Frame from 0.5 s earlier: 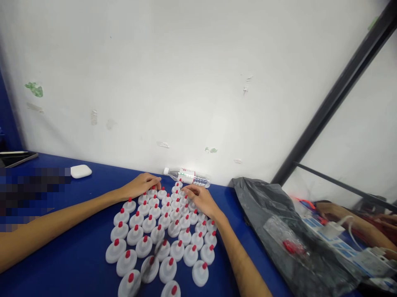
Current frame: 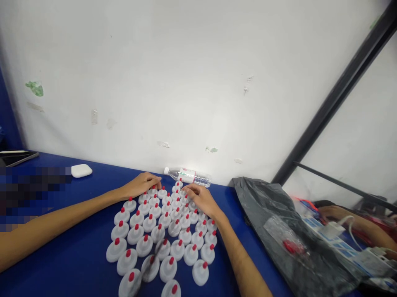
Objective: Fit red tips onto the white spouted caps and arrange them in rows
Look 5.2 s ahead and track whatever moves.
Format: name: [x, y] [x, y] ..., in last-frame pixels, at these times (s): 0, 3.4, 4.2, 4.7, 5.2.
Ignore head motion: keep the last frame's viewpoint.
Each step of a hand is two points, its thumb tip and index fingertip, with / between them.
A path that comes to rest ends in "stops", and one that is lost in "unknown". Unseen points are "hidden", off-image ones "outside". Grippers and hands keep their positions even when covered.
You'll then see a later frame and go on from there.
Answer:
left hand: [165, 184]/[160, 186] [173, 180]/[179, 182] unknown

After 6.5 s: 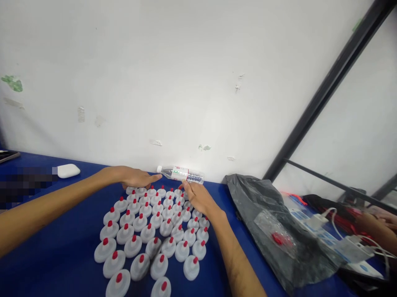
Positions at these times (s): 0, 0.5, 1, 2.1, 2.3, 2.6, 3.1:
right hand: [177, 190]/[181, 190] [174, 191]/[178, 191] [198, 167]/[187, 178] [170, 190]/[173, 185] stops

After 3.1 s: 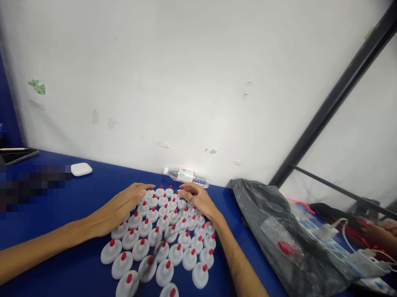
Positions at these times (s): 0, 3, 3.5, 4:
right hand: [178, 192]/[180, 188] [188, 180]/[179, 190] [186, 181]/[181, 190] [185, 181]/[181, 190]

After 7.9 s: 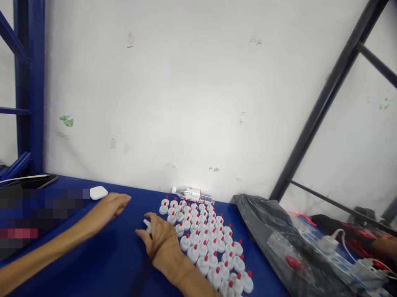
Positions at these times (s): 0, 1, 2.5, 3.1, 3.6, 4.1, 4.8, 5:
white spouted cap: [148, 225] [141, 233] stops
white spouted cap: hidden hidden [144, 212] [165, 207] [152, 226] stops
right hand: [134, 226]/[140, 217] [173, 209]/[170, 207] [145, 209]/[142, 207] [160, 206]/[160, 204] [156, 211]/[157, 209] [153, 218]/[157, 208] [146, 220]/[140, 219] [142, 223]/[142, 218]

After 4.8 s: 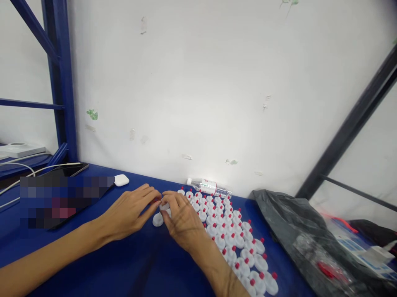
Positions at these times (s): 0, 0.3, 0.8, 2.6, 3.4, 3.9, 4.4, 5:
white spouted cap: [166, 208] [167, 209] [200, 186] [178, 212] stops
white spouted cap: hidden hidden hidden hidden [179, 199] [165, 205] [207, 189] [179, 215]
left hand: [157, 201]/[159, 207] [159, 201]/[156, 213] [143, 180]/[129, 198] unknown
right hand: [163, 208]/[157, 206] [159, 210]/[159, 206] [195, 187]/[189, 181] [182, 202]/[181, 202] [176, 204]/[172, 184] [160, 208]/[157, 190] [202, 183]/[198, 181] [180, 206]/[181, 211]

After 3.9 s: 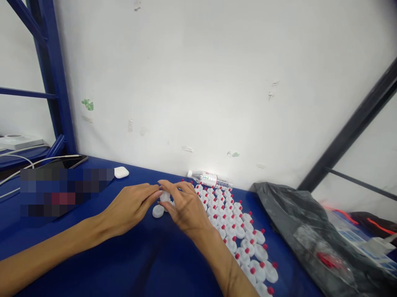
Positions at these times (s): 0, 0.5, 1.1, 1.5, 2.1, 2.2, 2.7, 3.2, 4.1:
white spouted cap: [165, 197] [207, 181] [180, 207] [174, 217] stops
left hand: [159, 193]/[157, 204] [151, 178]/[141, 193] [149, 187]/[149, 188] [151, 192]/[148, 191] [152, 193]/[150, 192] [151, 193]/[150, 192] [154, 187]/[151, 188] [152, 180]/[155, 182] [145, 175]/[132, 194]
right hand: [160, 200]/[156, 182] [203, 175]/[198, 173] [180, 198]/[181, 203] [172, 209]/[176, 211] [184, 195]/[185, 185] [184, 195]/[184, 186] [184, 193]/[184, 187] [184, 185]/[181, 184] [184, 185]/[178, 184]

